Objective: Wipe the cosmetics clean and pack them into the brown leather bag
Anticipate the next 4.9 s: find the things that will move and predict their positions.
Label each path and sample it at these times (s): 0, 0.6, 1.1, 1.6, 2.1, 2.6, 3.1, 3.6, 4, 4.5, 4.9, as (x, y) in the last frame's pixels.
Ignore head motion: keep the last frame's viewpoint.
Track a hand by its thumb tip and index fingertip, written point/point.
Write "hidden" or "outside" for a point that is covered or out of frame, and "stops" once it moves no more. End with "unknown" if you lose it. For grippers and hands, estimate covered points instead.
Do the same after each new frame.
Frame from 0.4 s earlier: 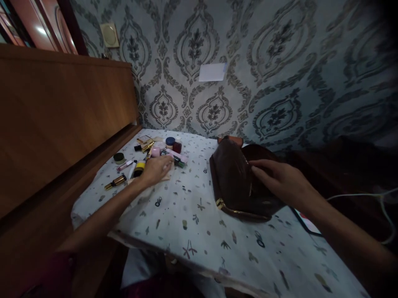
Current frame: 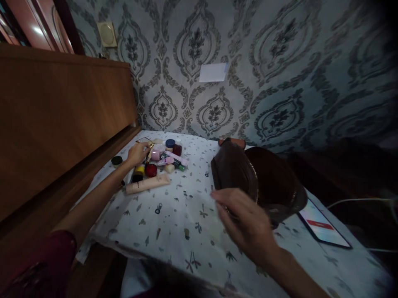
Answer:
round pink compact with gold rim: hidden hidden hidden (186, 171) (192, 190) (188, 197) (188, 198) (191, 193) stops
white wipe: hidden hidden hidden (170, 173) (173, 188) (183, 199) (177, 193) (176, 194) (177, 193) (174, 194) (173, 192)
left hand: (149, 148)/(149, 147) (172, 149)/(160, 145) (171, 149)/(160, 146) (180, 178)/(173, 170) (172, 174)/(170, 172) (191, 202)/(190, 190) (180, 182)/(183, 184) (183, 179)/(185, 184) (183, 181)/(183, 183) stops
right hand: (217, 205)/(208, 200) (171, 209)/(164, 207) (172, 209)/(165, 206) (192, 185)/(182, 183) (185, 194)/(188, 187) (186, 204)/(180, 195) (180, 200)/(179, 191) (183, 195)/(183, 185) (180, 197)/(180, 187) (180, 197)/(179, 188) (178, 199)/(180, 184)

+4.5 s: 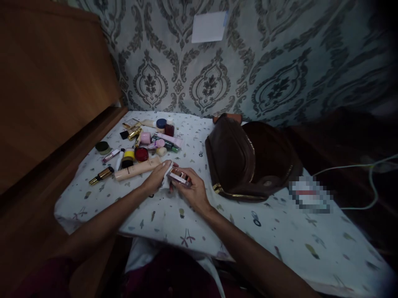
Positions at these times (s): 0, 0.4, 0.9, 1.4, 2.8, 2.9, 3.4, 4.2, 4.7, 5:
round pink compact with gold rim: (179, 176) (178, 176) (178, 177) (179, 174) (184, 172) (184, 171) (184, 173) (187, 170) (180, 174) (177, 170)
white wipe: (167, 178) (166, 176) (164, 175) (167, 176) (171, 176) (170, 174) (171, 172) (168, 169) (164, 173) (162, 170)
left hand: (173, 160)/(177, 167) (174, 162)/(175, 165) (171, 163)/(171, 165) (173, 161)/(176, 167) (174, 181)/(177, 163) (172, 177)/(176, 159) (175, 182)/(177, 158) (171, 166)/(169, 158) (170, 160)/(172, 158) (167, 158)/(169, 158)
right hand: (173, 180)/(172, 171) (171, 182)/(173, 167) (174, 182)/(171, 170) (174, 180)/(176, 166) (179, 172)/(177, 168) (181, 172)/(179, 166) (174, 178)/(183, 170) (180, 172)/(183, 165) (172, 185)/(181, 159) (172, 181)/(186, 161)

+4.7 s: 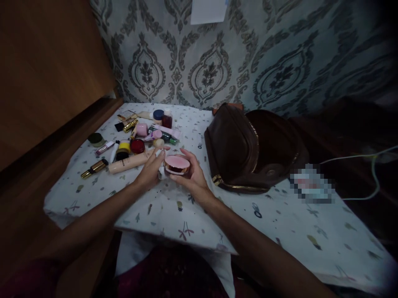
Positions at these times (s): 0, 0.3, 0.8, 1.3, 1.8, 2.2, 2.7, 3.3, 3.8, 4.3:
round pink compact with gold rim: (177, 165) (175, 161) (174, 168) (169, 174) (174, 173) (176, 174) (176, 170) (176, 170) (178, 172) (175, 166)
left hand: (167, 150)/(169, 149) (163, 148)/(166, 149) (165, 152)/(166, 152) (168, 151)/(172, 157) (168, 153)/(172, 157) (171, 160)/(175, 157) (168, 156)/(175, 154) (168, 157)/(165, 155) (173, 163)/(178, 159) (168, 157)/(170, 156)
right hand: (169, 176)/(179, 150) (170, 173)/(184, 152) (167, 173)/(173, 156) (166, 182)/(173, 151) (170, 176)/(175, 175) (171, 176)/(175, 176) (169, 174)/(169, 166) (174, 175)/(178, 173) stops

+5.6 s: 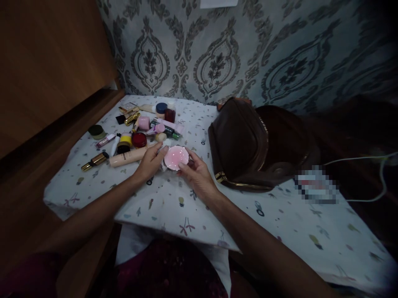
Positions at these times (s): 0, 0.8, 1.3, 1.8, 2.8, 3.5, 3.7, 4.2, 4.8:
round pink compact with gold rim: (176, 158) (178, 164) (177, 168) (182, 166) (177, 166) stops
white wipe: (163, 161) (163, 156) (169, 157) (181, 167) (161, 169) (170, 159) (160, 162) (157, 163) (170, 164)
left hand: (169, 146)/(168, 154) (171, 153)/(169, 156) (177, 158)/(178, 157) (178, 174)/(184, 178) (163, 170)/(167, 170) (171, 156)/(178, 157) (165, 158)/(171, 158) (164, 163)/(166, 162) (166, 167)/(177, 163)
right hand: (176, 163)/(179, 148) (171, 173)/(180, 153) (170, 177)/(175, 160) (172, 176)/(176, 159) (168, 177)/(176, 156) (169, 177)/(174, 155) stops

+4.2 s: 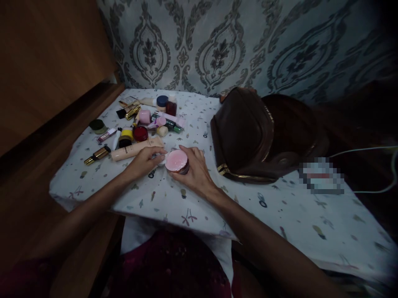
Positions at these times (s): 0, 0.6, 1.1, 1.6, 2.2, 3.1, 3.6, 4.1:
round pink compact with gold rim: (177, 161) (177, 161) (174, 160) (179, 159) (184, 151) (192, 147) (296, 74) hidden
white wipe: (159, 156) (172, 157) (161, 157) (172, 158) (169, 158) (164, 160) (162, 164) (163, 164)
left hand: (166, 156)/(168, 155) (168, 159)/(179, 155) (165, 150)/(172, 146) (172, 163)/(187, 157) (170, 159)/(176, 148) (167, 152)/(168, 146) (168, 160)/(167, 153) (169, 161)/(166, 152)
right hand: (171, 171)/(176, 147) (169, 169)/(174, 146) (179, 161)/(172, 154) (182, 155)/(173, 157) (192, 149)/(184, 148) (198, 145)/(192, 142) (300, 75)/(293, 73) unknown

